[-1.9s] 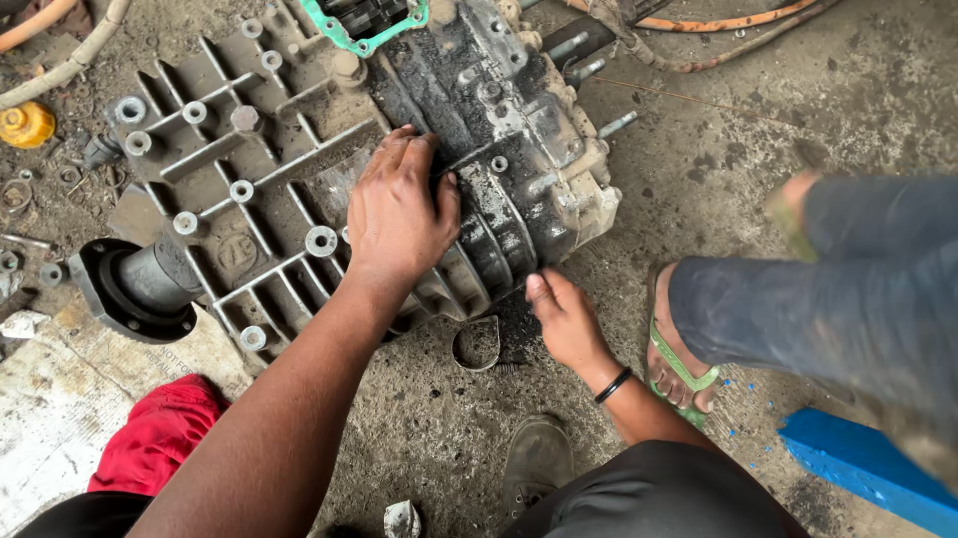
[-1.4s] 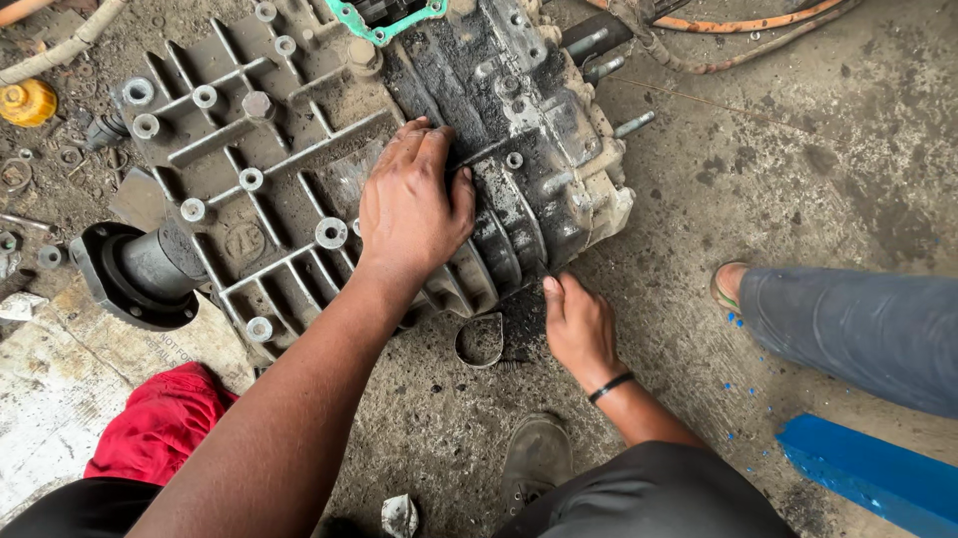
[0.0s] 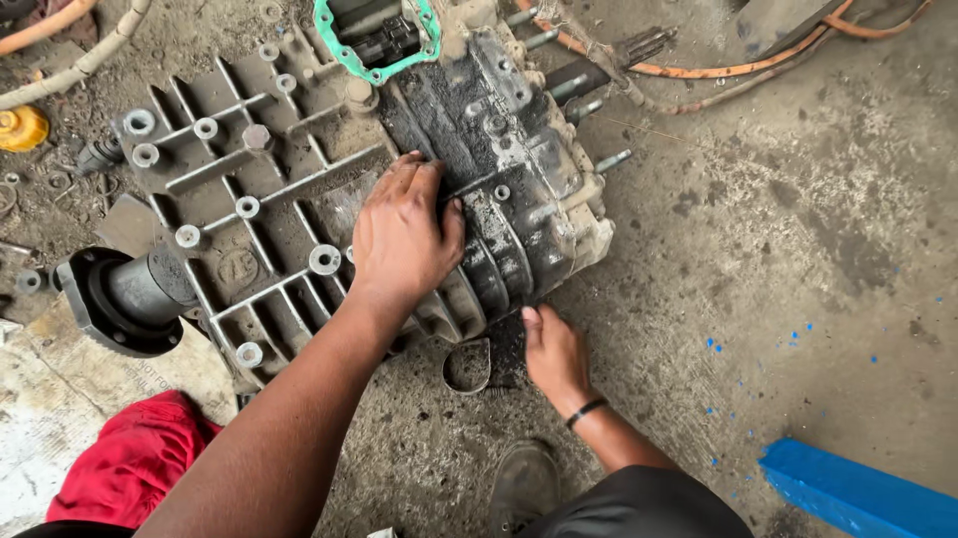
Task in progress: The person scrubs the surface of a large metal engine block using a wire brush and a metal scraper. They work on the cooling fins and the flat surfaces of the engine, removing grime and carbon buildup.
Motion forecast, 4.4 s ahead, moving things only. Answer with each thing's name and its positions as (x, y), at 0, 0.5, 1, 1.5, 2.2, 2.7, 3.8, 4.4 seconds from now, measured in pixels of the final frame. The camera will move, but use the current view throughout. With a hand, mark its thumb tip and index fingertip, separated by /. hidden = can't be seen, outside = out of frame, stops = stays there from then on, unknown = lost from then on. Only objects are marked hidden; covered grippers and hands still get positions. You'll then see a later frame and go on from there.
right hand: (529, 311)/(534, 329) (523, 309)/(530, 328) (531, 304)/(537, 321) (525, 307)/(533, 325) (520, 306)/(529, 325) (524, 304)/(531, 326) (519, 313)/(521, 328) (516, 318)/(510, 338)

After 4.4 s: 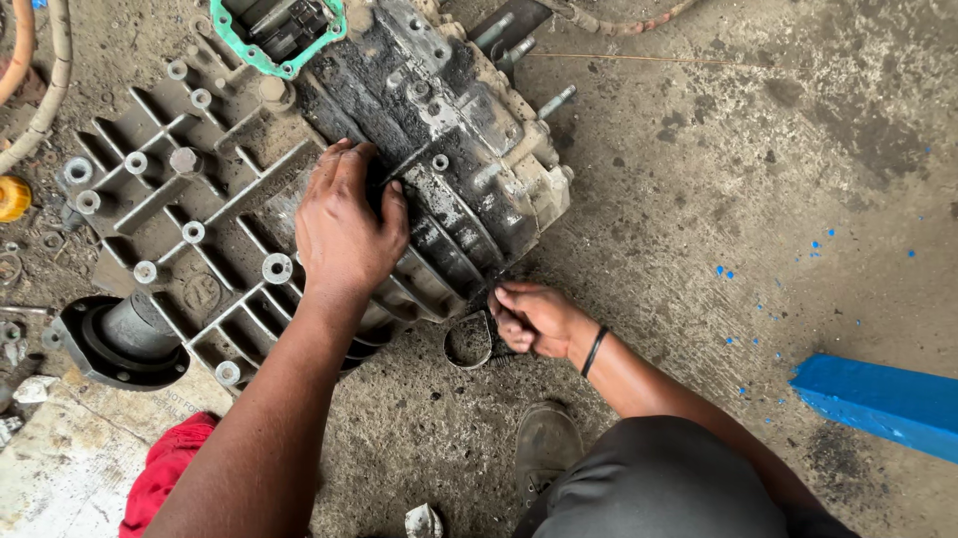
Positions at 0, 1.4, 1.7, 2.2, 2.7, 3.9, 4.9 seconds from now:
thin metal scraper: (493, 290) (504, 278) (504, 270) (504, 271) (504, 272) (503, 270) (491, 275)
right hand: (503, 290)/(498, 311) (509, 286)/(519, 303) (507, 279)/(519, 297) (510, 273)/(513, 303) (511, 278)/(520, 301) (505, 273)/(518, 290) (489, 276)/(500, 297)

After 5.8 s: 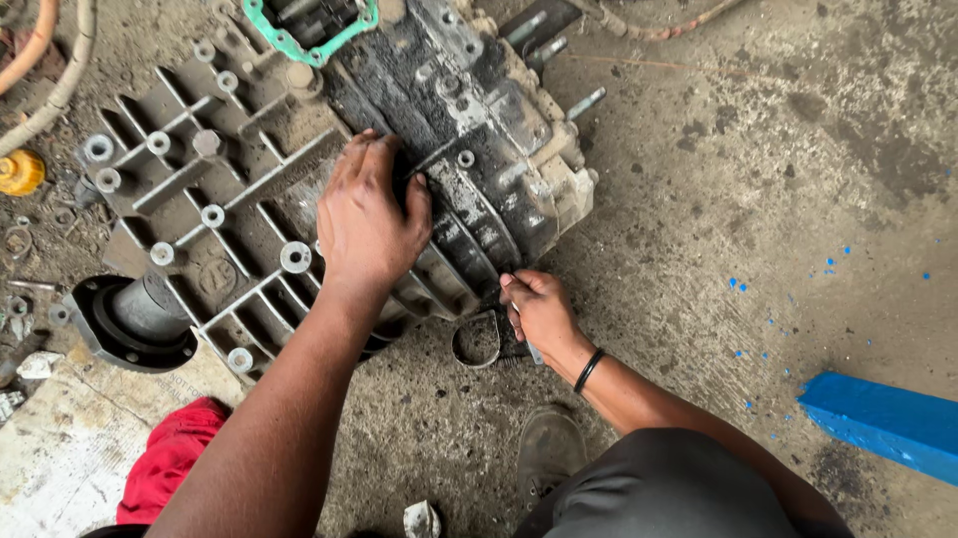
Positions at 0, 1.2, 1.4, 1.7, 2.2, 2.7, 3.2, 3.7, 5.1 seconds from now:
thin metal scraper: (515, 308) (509, 270) (513, 273) (504, 298) hidden hidden hidden hidden hidden
right hand: (503, 276)/(505, 299) (509, 283)/(508, 301) (514, 281)/(510, 303) (505, 278)/(509, 309) (510, 280)/(514, 311) (513, 274)/(522, 308) stops

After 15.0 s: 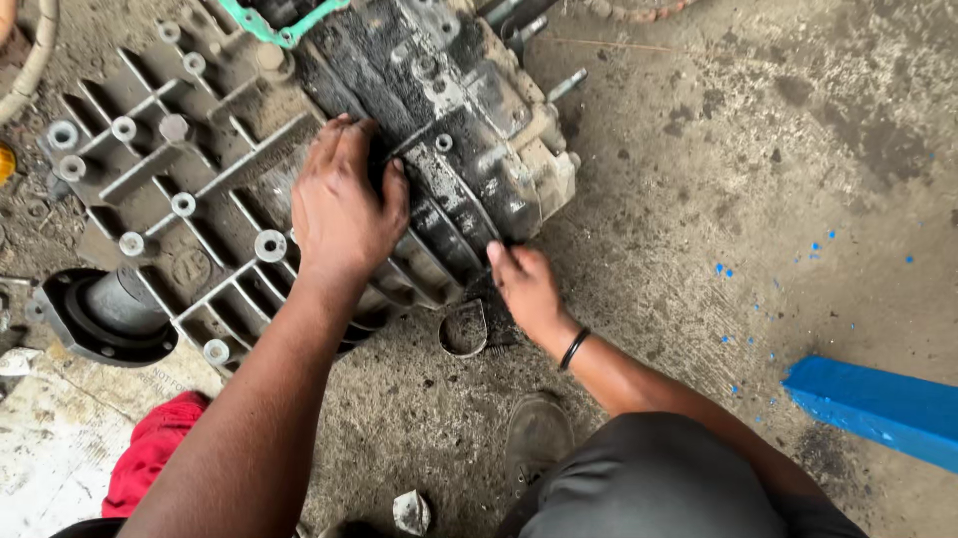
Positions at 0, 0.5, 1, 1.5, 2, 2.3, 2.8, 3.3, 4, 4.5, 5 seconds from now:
thin metal scraper: hidden (492, 244) (497, 234) (479, 241) (492, 235) (483, 238) (477, 247) (475, 270) hidden hidden (489, 253)
right hand: (497, 250)/(506, 287) (497, 252)/(501, 283) (510, 246)/(511, 237) (491, 256)/(493, 258) (505, 250)/(509, 250) (504, 251)/(507, 249) (483, 260)/(481, 266) (488, 264)/(483, 276) (500, 263)/(507, 270) (508, 254)/(508, 244) (503, 257)/(506, 257)

